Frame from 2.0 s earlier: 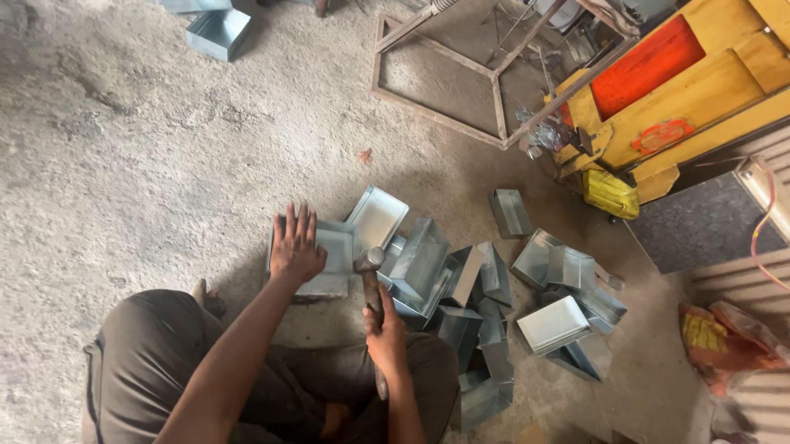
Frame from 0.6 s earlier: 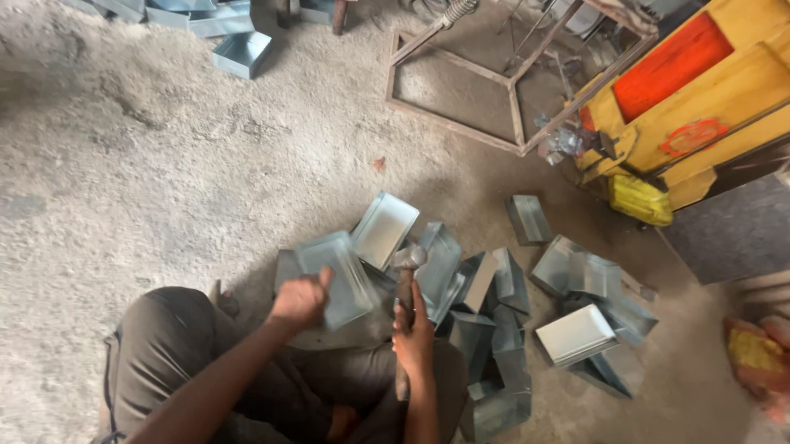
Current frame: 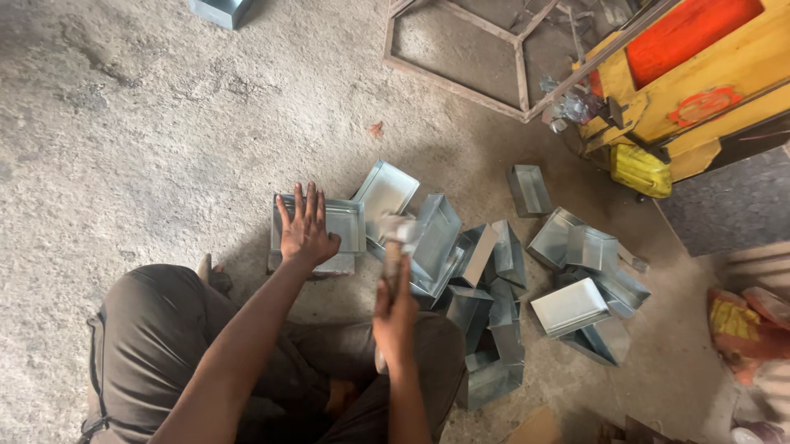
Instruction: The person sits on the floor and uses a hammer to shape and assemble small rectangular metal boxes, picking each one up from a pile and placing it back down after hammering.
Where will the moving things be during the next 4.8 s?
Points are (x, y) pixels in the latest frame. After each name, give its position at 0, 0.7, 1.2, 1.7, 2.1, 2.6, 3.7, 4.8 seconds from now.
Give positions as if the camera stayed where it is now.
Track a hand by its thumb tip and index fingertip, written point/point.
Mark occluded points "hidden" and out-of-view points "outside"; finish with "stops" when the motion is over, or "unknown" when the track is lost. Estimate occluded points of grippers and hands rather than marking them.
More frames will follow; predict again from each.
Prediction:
hammer with wooden handle: (391, 271) (402, 263) (404, 293) (608, 262) (386, 253) (395, 286) (391, 278) (337, 279)
rectangular sheet-metal box: (321, 224) (315, 256) (323, 268) (210, 193) (212, 218) (312, 248) (337, 252) (331, 249)
left hand: (331, 235)/(317, 191) (325, 272)/(314, 221) (301, 244)/(300, 228) (164, 203)/(161, 186) (169, 217)/(172, 198) (300, 245)/(305, 218) (281, 263)/(279, 243) (283, 258)/(278, 235)
right hand: (379, 286)/(407, 256) (388, 284)/(415, 253) (389, 299)/(418, 270) (576, 216)/(579, 229) (368, 228)/(372, 238) (376, 273)/(387, 265) (365, 280)/(381, 269) (324, 282)/(341, 279)

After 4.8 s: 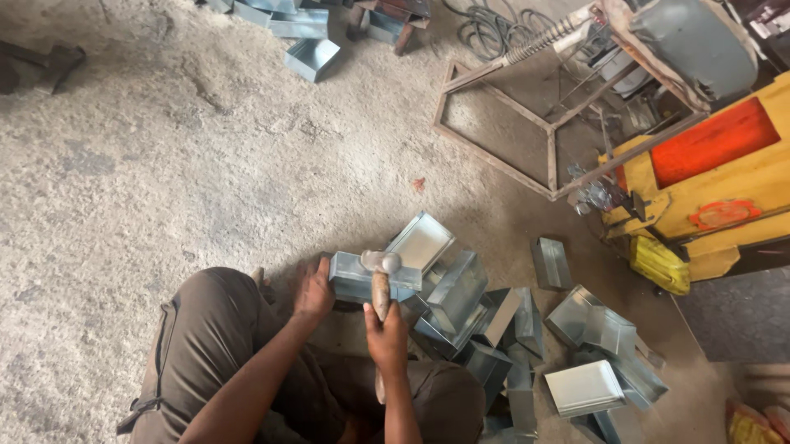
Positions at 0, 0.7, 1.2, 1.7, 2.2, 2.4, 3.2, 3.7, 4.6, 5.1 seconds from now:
hammer with wooden handle: (381, 302) (470, 289) (448, 293) (442, 281) (436, 294) (457, 294) (424, 296) (430, 290) (453, 292) (432, 311)
rectangular sheet-metal box: (370, 280) (367, 266) (368, 269) (367, 264) (361, 259) (357, 269) (366, 270) (365, 269) (350, 271) (350, 269)
left hand: (328, 281)/(327, 259) (364, 250)/(375, 237) (363, 255)/(377, 233) (363, 255)/(371, 236) (344, 250)/(359, 217) (336, 261)/(334, 237) (338, 268)/(337, 251) (338, 266)/(337, 248) (351, 265)/(356, 252) (352, 263)/(354, 255)
right hand: (371, 302)/(383, 304) (462, 288)/(459, 290) (442, 297)/(451, 291) (439, 291)/(455, 271) (436, 304)/(443, 282) (451, 302)/(464, 276) (422, 304)/(433, 282) (430, 296)/(441, 273) (453, 307)/(469, 281) (425, 312)/(438, 298)

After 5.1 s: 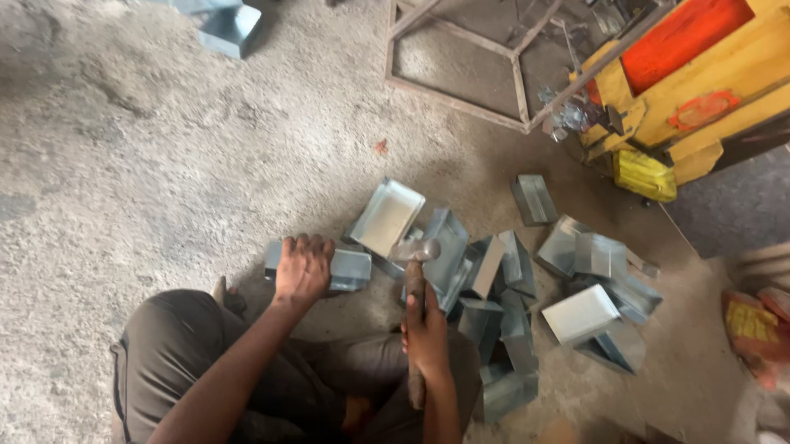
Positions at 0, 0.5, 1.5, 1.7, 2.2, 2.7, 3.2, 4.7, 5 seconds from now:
hammer with wooden handle: (415, 295) (398, 301) (419, 302) (406, 295) (366, 267) (427, 276) (416, 282) (404, 312) (401, 308)
rectangular sheet-metal box: (321, 266) (321, 267) (361, 258) (361, 259) (351, 264) (339, 264) (337, 263) (332, 275) (337, 256)
left hand: (321, 260)/(323, 249) (324, 261)/(325, 253) (327, 275)/(321, 251) (330, 281)/(323, 261) (330, 279)/(324, 263) (309, 271)/(307, 248) (306, 269)/(305, 250) (323, 269)/(324, 241) (292, 258)/(286, 230)
right hand: (407, 298)/(420, 278) (393, 310)/(404, 284) (420, 318)/(420, 281) (408, 318)/(423, 270) (368, 288)/(377, 251) (422, 295)/(439, 256) (411, 295)/(421, 263) (401, 321)/(416, 290) (401, 316)/(415, 286)

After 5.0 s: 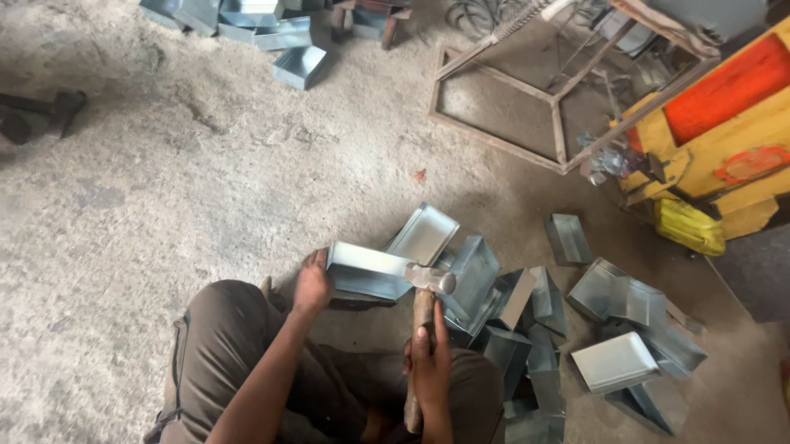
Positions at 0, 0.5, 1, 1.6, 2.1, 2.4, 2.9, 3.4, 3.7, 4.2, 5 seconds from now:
hammer with wooden handle: (423, 323) (515, 287) (413, 293) (397, 300) (494, 285) (424, 284) (416, 297) (387, 276) (381, 298) (384, 303) (489, 307)
rectangular sheet-metal box: (368, 271) (363, 276) (364, 277) (367, 278) (342, 276) (340, 276) (339, 279) (373, 285) (372, 284) (369, 281) (357, 331)
left hand: (328, 269)/(325, 243) (353, 262)/(355, 254) (343, 263)/(352, 245) (342, 285)/(339, 272) (346, 276)/(349, 261) (345, 273)/(347, 263) (345, 280)/(347, 261) (349, 295)/(344, 278) (351, 294)/(346, 275) (349, 291)/(344, 273) (351, 315)/(372, 313)
right hand: (422, 329)/(438, 304) (488, 303)/(531, 277) (411, 305)/(421, 273) (401, 314)/(418, 280) (468, 303)/(506, 278) (419, 295)/(437, 270) (414, 310)/(427, 285) (385, 301)/(401, 261) (380, 319)/(394, 285) (381, 318)/(397, 286) (474, 328)/(508, 296)

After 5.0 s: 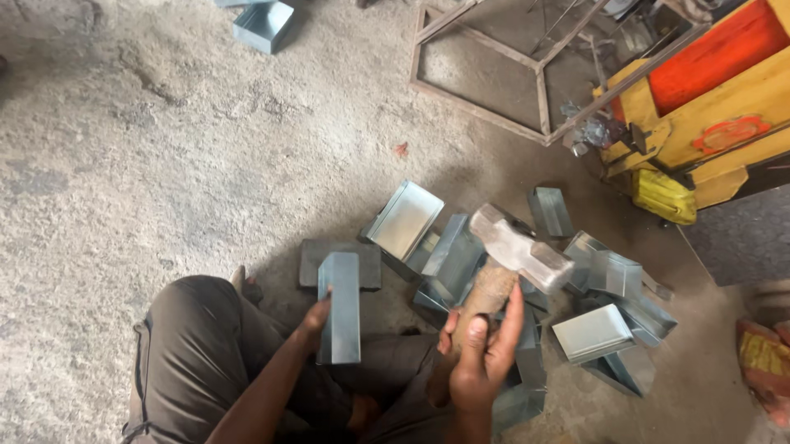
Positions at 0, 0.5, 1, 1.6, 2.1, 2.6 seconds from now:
hammer with wooden handle: (490, 294) (401, 285) (421, 288) (383, 287) (422, 307) (400, 314)
rectangular sheet-metal box: (339, 308) (341, 295) (352, 257) (346, 255) (339, 246) (314, 255)
left hand: (334, 293)/(355, 289) (328, 272)/(340, 274) (320, 260)/(320, 244) (323, 267)/(318, 249) (326, 263)/(311, 258) (313, 273)/(323, 284)
right hand: (475, 317)/(508, 282) (397, 292)/(408, 261) (419, 306)/(438, 271) (378, 307)/(393, 269) (414, 311)/(434, 284) (389, 316)/(404, 293)

